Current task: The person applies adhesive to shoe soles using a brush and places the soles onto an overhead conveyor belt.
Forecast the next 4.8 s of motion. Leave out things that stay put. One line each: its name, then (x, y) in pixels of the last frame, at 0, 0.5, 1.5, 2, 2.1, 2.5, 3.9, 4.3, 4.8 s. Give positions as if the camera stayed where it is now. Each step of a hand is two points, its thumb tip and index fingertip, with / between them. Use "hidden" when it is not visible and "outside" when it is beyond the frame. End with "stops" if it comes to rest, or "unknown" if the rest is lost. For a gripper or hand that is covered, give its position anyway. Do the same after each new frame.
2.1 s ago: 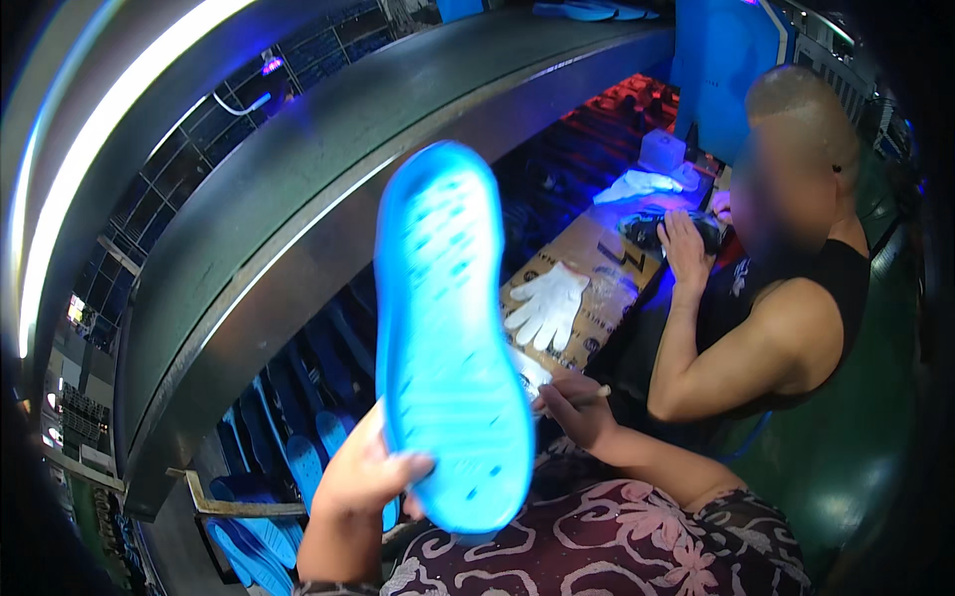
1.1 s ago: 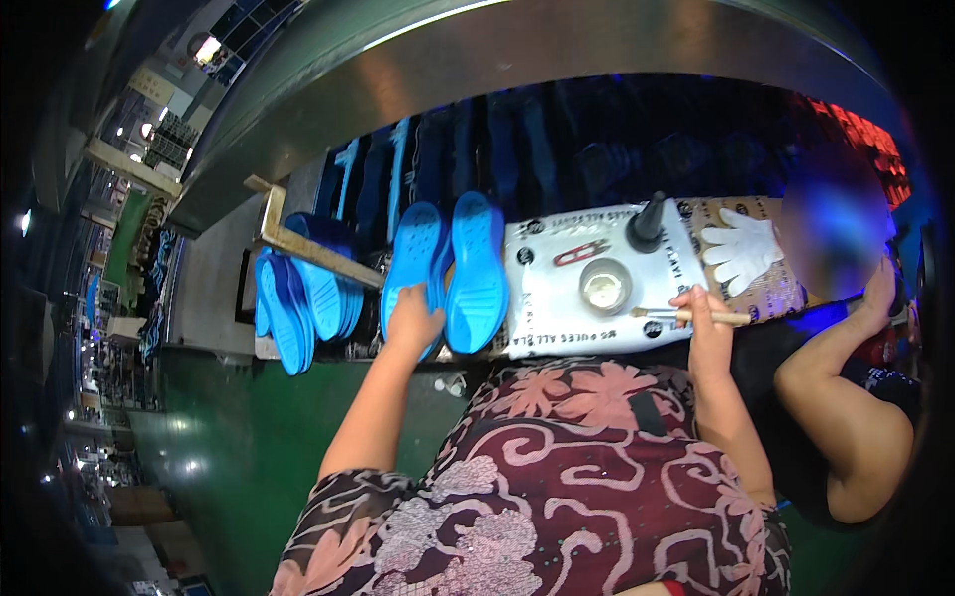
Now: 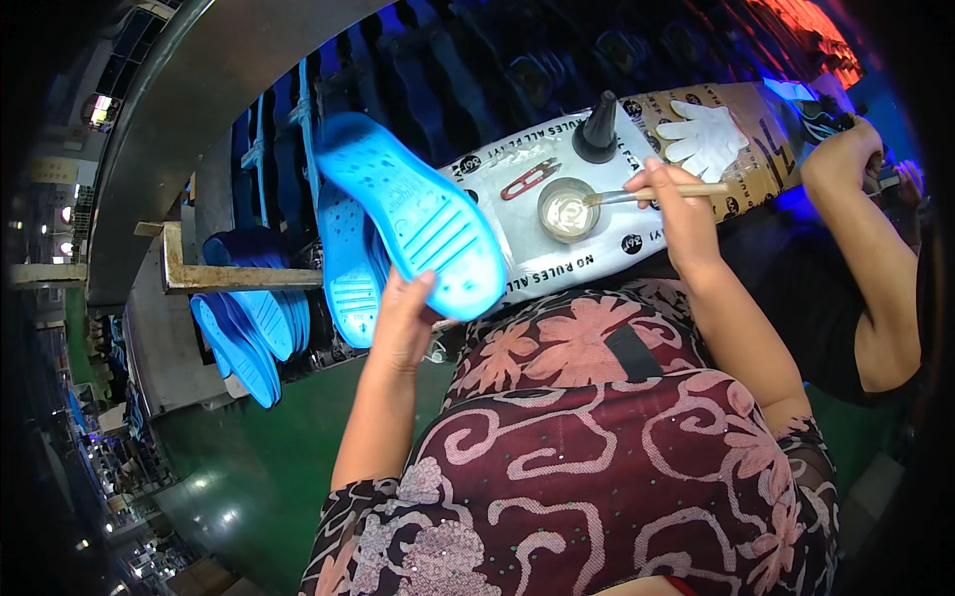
wooden-handled glue brush: (657, 192) (622, 263) (628, 263) (697, 241) (708, 234) (759, 246) (668, 220) (625, 267) (623, 267)
blue shoe sole: (410, 213) (405, 157) (380, 163) (406, 61) outside hidden hidden hidden hidden
blue shoe sole: (349, 265) (349, 265) (349, 265) (349, 265) (349, 265) hidden (344, 222) (378, 160) (381, 154)
left hand: (449, 273)/(436, 241) (505, 261)/(469, 226) (519, 253)/(503, 227) (489, 232)/(448, 183) (482, 227)/(437, 173) unknown
right hand: (657, 161)/(637, 190) (594, 244)/(598, 257) (604, 244)/(607, 261) (690, 209)/(667, 232) (709, 202)/(680, 227) (766, 220)/(741, 235) (671, 185)/(646, 218) (591, 248)/(596, 267) (592, 255)/(600, 259)

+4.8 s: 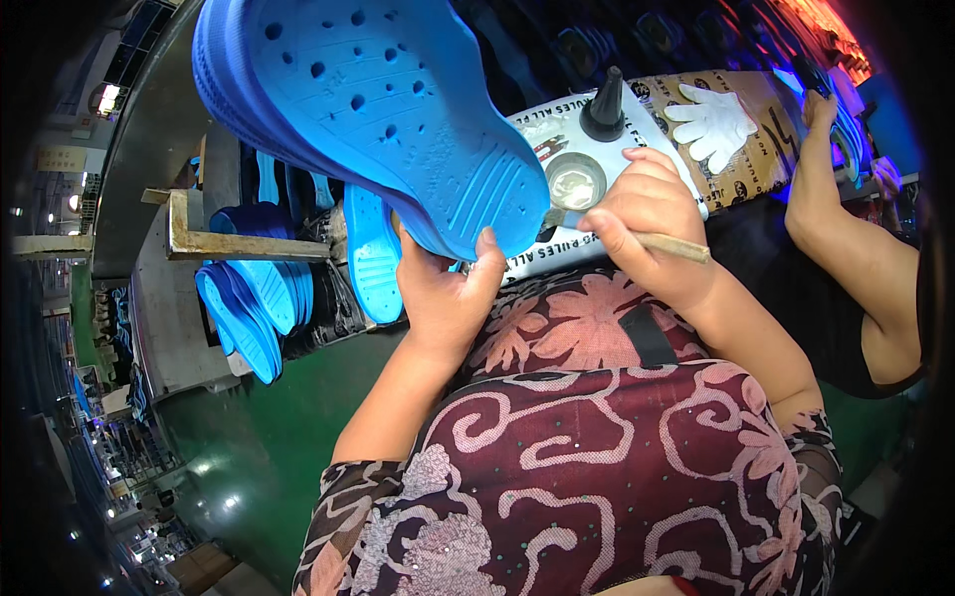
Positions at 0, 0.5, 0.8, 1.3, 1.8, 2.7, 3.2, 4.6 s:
wooden-handled glue brush: (627, 234) (645, 240) (649, 247) (650, 224) (648, 239) (754, 241) (735, 228) (635, 172)
blue shoe sole: (385, 119) (380, 126) (372, 128) (401, 117) (428, 118) hidden hidden hidden
blue shoe sole: (422, 270) (422, 270) (422, 270) (422, 270) (422, 270) (422, 270) (422, 270) (425, 208)
left hand: (489, 234)/(437, 190) (498, 233)/(447, 193) (500, 232)/(448, 190) (500, 224)/(452, 182) (513, 226)/(463, 182) unknown
right hand: (595, 221)/(604, 227) (605, 229)/(610, 235) (611, 228)/(613, 239) (622, 198)/(620, 218) (620, 223)/(620, 231) (743, 209)/(728, 227) (736, 198)/(715, 220) (606, 155)/(609, 173)

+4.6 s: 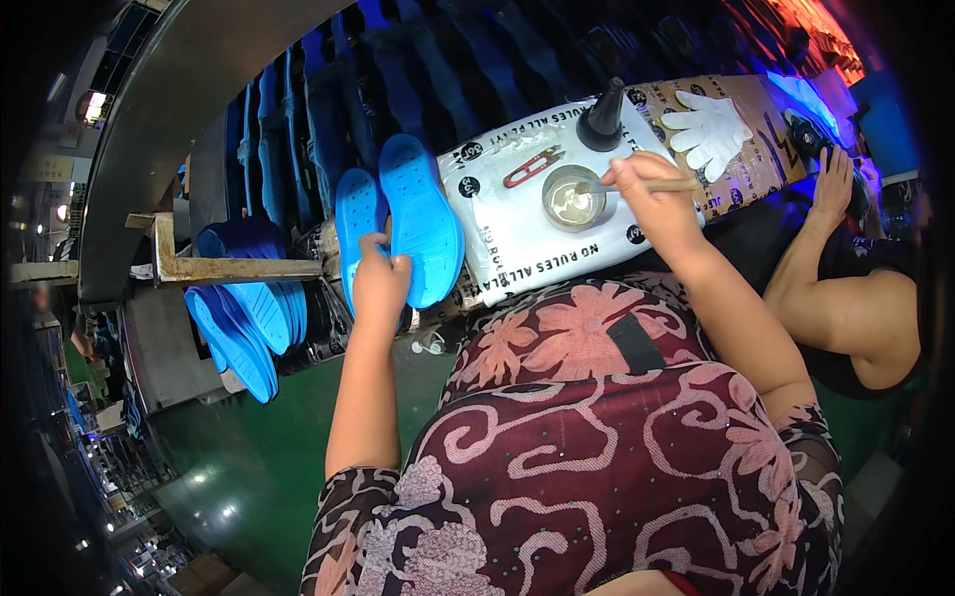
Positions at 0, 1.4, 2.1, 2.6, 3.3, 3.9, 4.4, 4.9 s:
wooden-handled glue brush: (637, 186) (627, 267) (626, 264) (614, 270) (723, 237) (752, 244) (703, 231) (698, 225)
blue shoe sole: (421, 221) (357, 171) (338, 180) (330, 181) (476, 6) hidden hidden hidden
blue shoe sole: (360, 226) (360, 226) (360, 226) (360, 226) (360, 226) (360, 226) (365, 253) (369, 232)
left hand: (399, 254)/(385, 248) (494, 269)/(463, 238) (506, 261)/(482, 233) (507, 259)/(484, 238) (527, 260)/(466, 146) unknown
right hand: (610, 170)/(611, 187) (592, 251)/(597, 259) (592, 253)/(594, 258) (580, 257)/(589, 260) (707, 210)/(689, 230) (749, 216)/(730, 233) (698, 206)/(680, 224) (701, 195)/(680, 219)

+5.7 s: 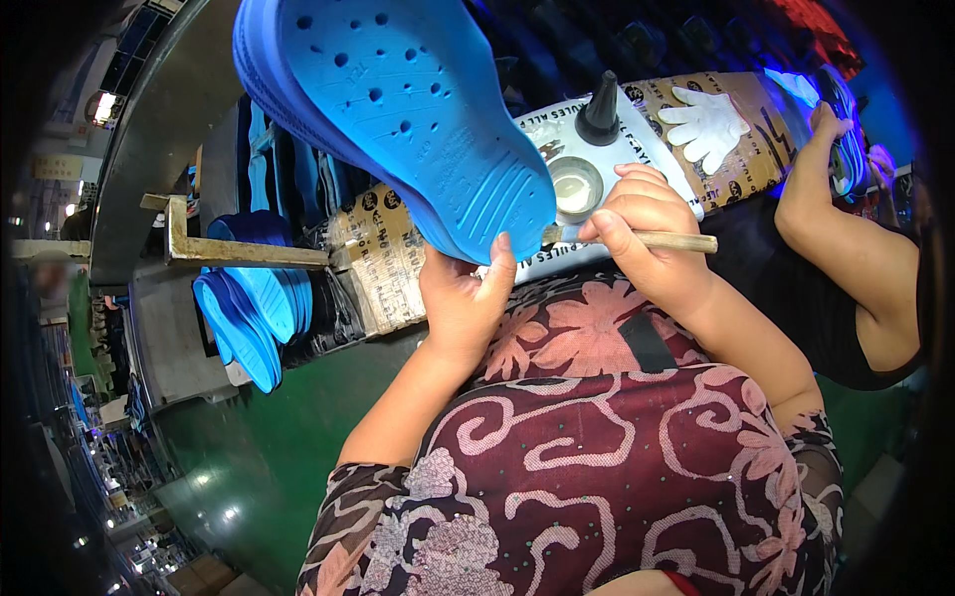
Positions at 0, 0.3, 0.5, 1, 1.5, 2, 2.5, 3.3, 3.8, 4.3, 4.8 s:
wooden-handled glue brush: (628, 238) (638, 223) (619, 237) (640, 236) (634, 234) (625, 236) (634, 233) (693, 218) (745, 246) (727, 229) (532, 151)
blue shoe sole: (406, 127) (394, 131) (398, 129) (397, 134) (406, 137) (400, 139) (415, 144) (367, 81) hidden hidden hidden
stack of blue shoe soles: (243, 331) (243, 331) (243, 331) (243, 331) (243, 331) (243, 331) (243, 331) (243, 331) (243, 331) (243, 331) (215, 351)
left hand: (506, 237)/(468, 204) (500, 238)/(464, 208) (504, 236)/(467, 206) (511, 240)/(479, 210) (514, 235)/(488, 212) (509, 232)/(466, 203) (511, 233)/(471, 204) (502, 218)/(454, 173) unknown
right hand: (597, 219)/(600, 235) (606, 200)/(609, 222) (588, 220)/(594, 231) (600, 221)/(607, 230) (601, 221)/(604, 235) (596, 212)/(601, 233) (605, 211)/(612, 224) (665, 197)/(669, 209) (730, 221)/(724, 234) (726, 205)/(713, 225) (485, 149)/(464, 158)

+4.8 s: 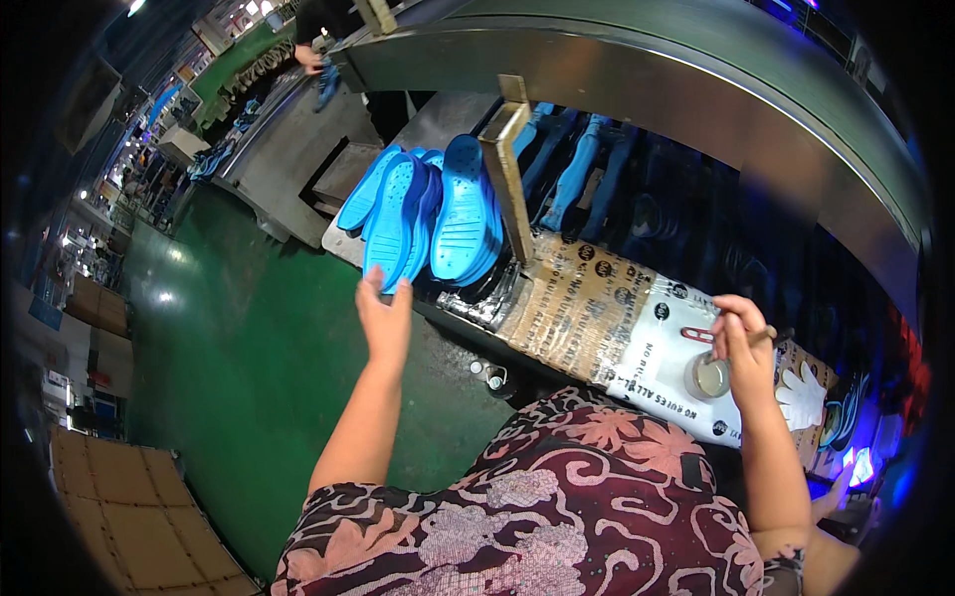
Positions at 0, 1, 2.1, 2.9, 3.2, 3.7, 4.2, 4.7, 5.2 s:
wooden-handled glue brush: (742, 346) hidden hidden hidden hidden (768, 377) (759, 408) (742, 389) (756, 394)
stack of blue shoe soles: (400, 223) (392, 215) (501, 370) (551, 279) (543, 276) (564, 265) stops
stack of blue shoe soles: (466, 213) (468, 219) (575, 335) (607, 301) stops
blue shoe sole: (461, 209) (464, 216) (574, 332) (607, 297) (604, 296) (613, 294) (606, 290) (635, 303) (648, 306)
blue shoe sole: (394, 221) (397, 218) (497, 365) (546, 275) (540, 273) (562, 261) stops
left hand: (402, 280)/(378, 268) (401, 223)/(403, 222) (502, 388)/(507, 384) (539, 279)/(534, 278) (525, 272)/(515, 272) (550, 350)/(542, 308) (562, 343)/(547, 310) (587, 335)/(589, 339) (609, 345)/(607, 338)
right hand: (722, 319)/(706, 311) (470, 231)/(509, 233) (578, 362)/(579, 331) (605, 332)/(634, 320) (603, 333)/(633, 309) (796, 346)/(771, 331) (772, 395)/(752, 396) (743, 372)/(731, 379) (763, 375)/(744, 382)

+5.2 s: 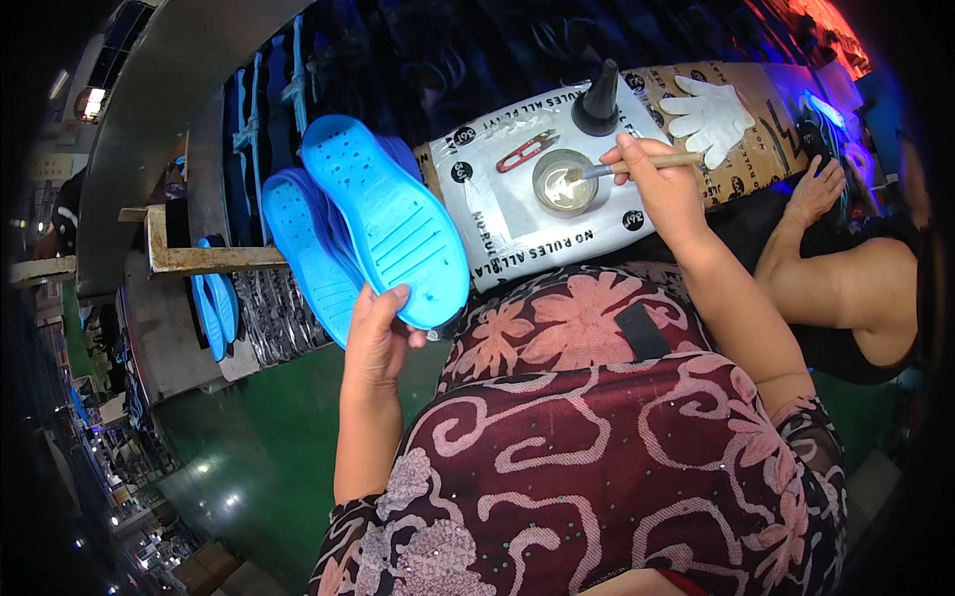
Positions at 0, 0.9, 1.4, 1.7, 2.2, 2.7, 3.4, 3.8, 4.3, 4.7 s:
wooden-handled glue brush: (634, 165) (615, 240) (628, 229) (628, 243) (610, 248) (632, 227) (747, 233) (744, 232) (690, 198) (631, 175)
blue shoe sole: (386, 221) (310, 154) (323, 158) (319, 179) (315, 169) (341, 149) hidden hidden hidden hidden
left hand: (401, 283)/(411, 267) (485, 239)/(465, 221) (486, 245)/(471, 229) (492, 249)/(479, 228) (494, 245)/(480, 227) (488, 239)/(466, 220) unknown
right hand: (620, 140)/(609, 163) (587, 224)/(589, 230) (596, 212)/(597, 216) (595, 231)/(599, 234) (572, 235)/(582, 243) (600, 213)/(603, 222) (744, 211)/(732, 224) (745, 212)/(729, 224) (688, 172)/(669, 189) (613, 163)/(612, 171)

